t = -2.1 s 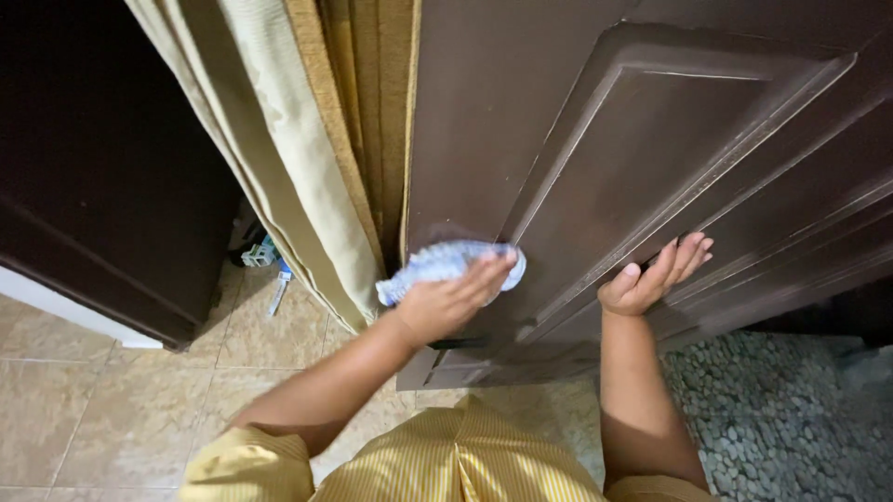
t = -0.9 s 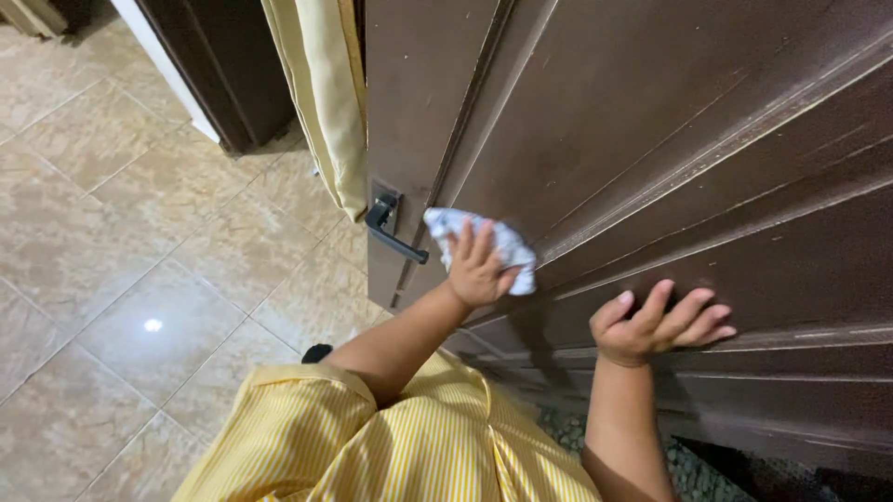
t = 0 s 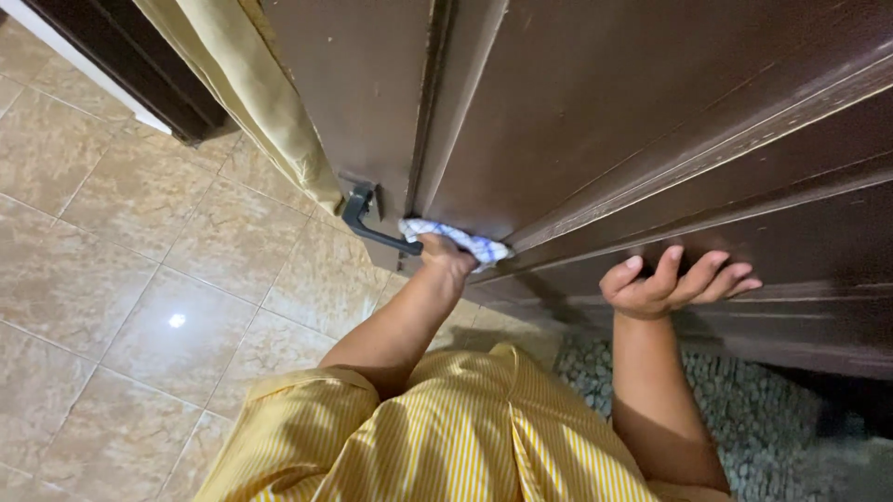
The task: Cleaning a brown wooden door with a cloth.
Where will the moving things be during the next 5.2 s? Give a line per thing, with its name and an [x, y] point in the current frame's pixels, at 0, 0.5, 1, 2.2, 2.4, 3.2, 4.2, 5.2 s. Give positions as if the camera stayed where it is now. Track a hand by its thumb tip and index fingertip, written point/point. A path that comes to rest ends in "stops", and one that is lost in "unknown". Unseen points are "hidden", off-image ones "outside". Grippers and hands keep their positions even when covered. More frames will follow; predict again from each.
white and blue checked cloth: [455, 241] [473, 248] [450, 265] [398, 249] [412, 246] [402, 246] [447, 262] [451, 260]
left hand: [408, 218]/[445, 208] [439, 223]/[475, 209] [437, 228]/[458, 215] [394, 208]/[411, 195] [389, 204]/[405, 190] [393, 203]/[415, 181] [431, 246]/[457, 230] [443, 228]/[467, 209]
right hand: [640, 262]/[678, 242] [656, 278]/[696, 261] [654, 282]/[695, 271] [656, 281]/[698, 271] [656, 282]/[701, 273] [647, 282]/[688, 272] [645, 285]/[685, 272] [655, 285]/[696, 274]

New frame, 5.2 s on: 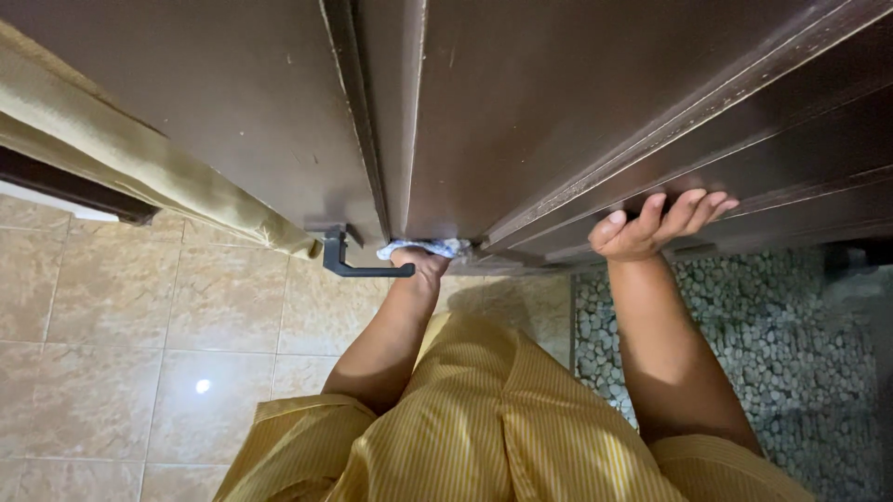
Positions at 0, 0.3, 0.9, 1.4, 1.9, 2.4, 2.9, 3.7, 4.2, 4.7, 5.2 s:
white and blue checked cloth: [423, 248] [430, 247] [392, 254] [388, 252] [374, 258] [384, 259] [396, 256] [476, 257] [483, 254] [496, 259] [521, 243]
left hand: [404, 220]/[421, 192] [394, 220]/[413, 194] [341, 213]/[358, 182] [296, 226]/[318, 195] [333, 221]/[356, 193] [350, 216]/[375, 190] [361, 218]/[392, 195] [446, 244]/[472, 239] [413, 330]/[425, 308] [364, 302]/[351, 287] [357, 289]/[345, 282]
right hand: [623, 214]/[657, 193] [624, 210]/[661, 187] [629, 213]/[664, 192] [627, 209]/[663, 187] [622, 209]/[657, 187] [621, 212]/[654, 190] [627, 215]/[662, 192] [520, 265]/[526, 246] [505, 240]/[482, 231] [507, 250]/[492, 221] [540, 255]/[517, 220]

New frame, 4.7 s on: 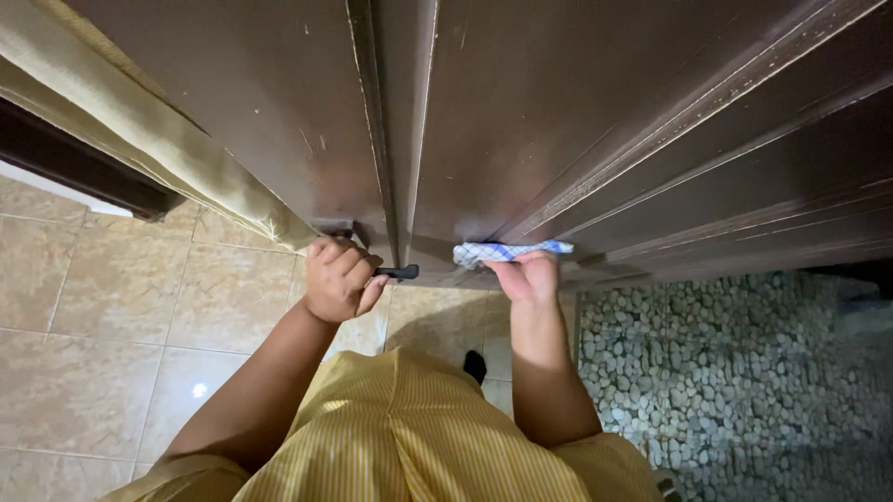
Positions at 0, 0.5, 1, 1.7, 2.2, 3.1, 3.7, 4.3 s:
white and blue checked cloth: [511, 251] [538, 229] [531, 230] [524, 233] [540, 225] [488, 253] [485, 254] [749, 247]
left hand: [386, 276]/[376, 262] [381, 264]/[370, 256] [379, 265]/[367, 254] [376, 265]/[363, 255] [377, 265]/[363, 257] [374, 261]/[365, 251] stops
right hand: [522, 243]/[509, 215] [555, 240]/[534, 207] [543, 242]/[526, 202] [534, 239]/[522, 205] [568, 239]/[556, 209] [508, 245]/[487, 236] [506, 247]/[491, 236] [682, 251]/[760, 236]

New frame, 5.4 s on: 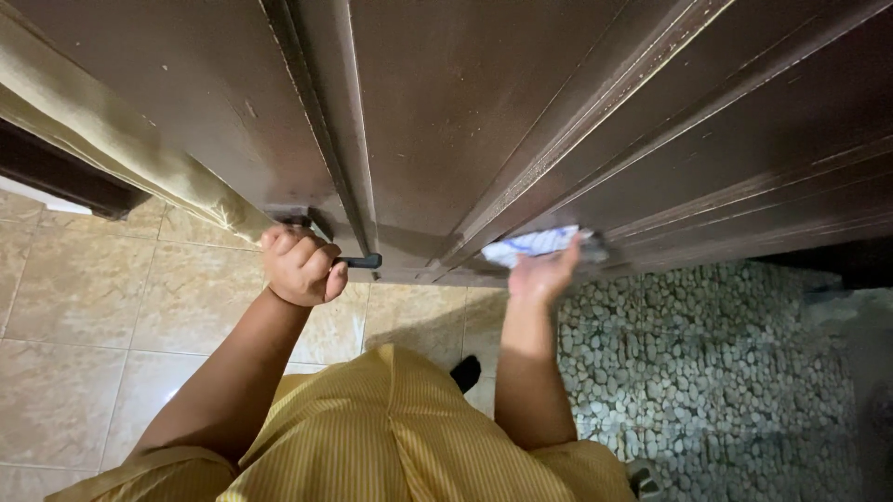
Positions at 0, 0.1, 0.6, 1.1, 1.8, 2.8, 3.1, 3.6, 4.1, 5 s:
white and blue checked cloth: [536, 244] [608, 221] [498, 259] [507, 254] [542, 261] [518, 260] [484, 263] [472, 267] [478, 270] [443, 263]
right hand: [577, 239]/[571, 231] [609, 237]/[637, 212] [528, 249]/[516, 232] [464, 255]/[503, 241] [540, 257]/[547, 242] [521, 246]/[501, 232] [519, 247]/[501, 225] [498, 248]/[478, 232] [499, 258]/[485, 239] [470, 239]/[453, 224]

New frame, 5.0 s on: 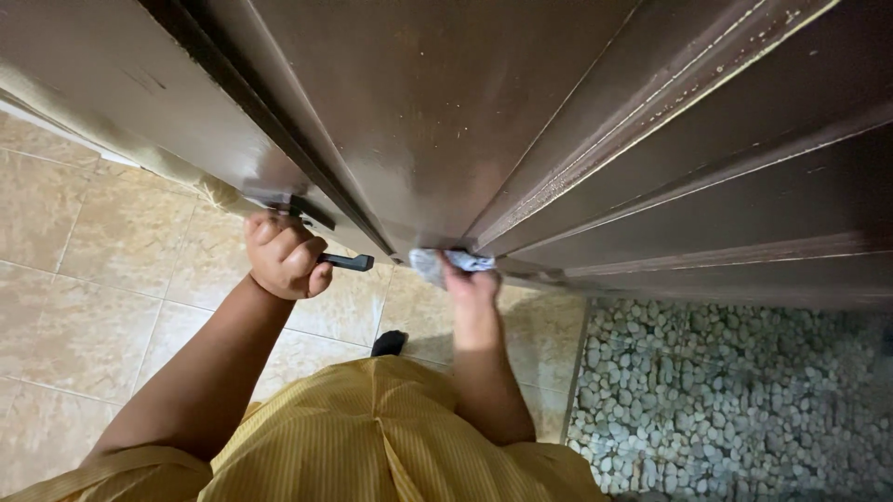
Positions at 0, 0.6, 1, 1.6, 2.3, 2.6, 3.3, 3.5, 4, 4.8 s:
white and blue checked cloth: [451, 264] [551, 266] [535, 281] [448, 258] [462, 274] [598, 280] [592, 291] [558, 276] [816, 241] [834, 207]
left hand: [331, 259]/[322, 242] [326, 253]/[318, 238] [326, 250]/[318, 233] [340, 256]/[333, 239] [339, 261]/[332, 242] [329, 256]/[323, 242] [304, 234]/[310, 223] [299, 242]/[308, 230] [453, 221]/[468, 201] [504, 170]/[508, 140]
right hand: [482, 242]/[466, 225] [575, 265]/[576, 247] [556, 274]/[548, 257] [455, 254]/[454, 244] [494, 254]/[482, 250] [566, 253]/[553, 239] [599, 278]/[594, 263] [582, 268]/[575, 255] [818, 248]/[874, 227] [735, 203]/[762, 195]

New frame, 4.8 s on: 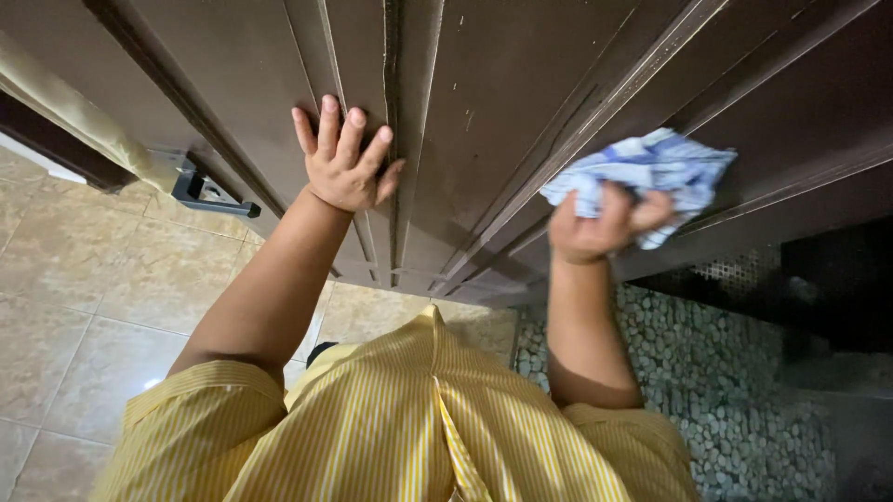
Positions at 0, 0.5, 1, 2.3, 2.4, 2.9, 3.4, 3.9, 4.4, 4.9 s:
white and blue checked cloth: [642, 179] [693, 211] [495, 260] [531, 248] [540, 246] [533, 244] [494, 253] [786, 233] [626, 264] [573, 262]
left hand: [400, 163]/[393, 128] [390, 160]/[382, 128] [387, 164]/[374, 127] [386, 170]/[370, 131] stops
right hand: [577, 181]/[594, 173] [626, 213]/[673, 214] [535, 252]/[519, 240] [559, 251]/[565, 231] [558, 248]/[566, 232] [543, 248]/[550, 236] [534, 244]/[534, 237] [747, 235]/[788, 233] [604, 252]/[633, 251] [609, 265]/[631, 278]

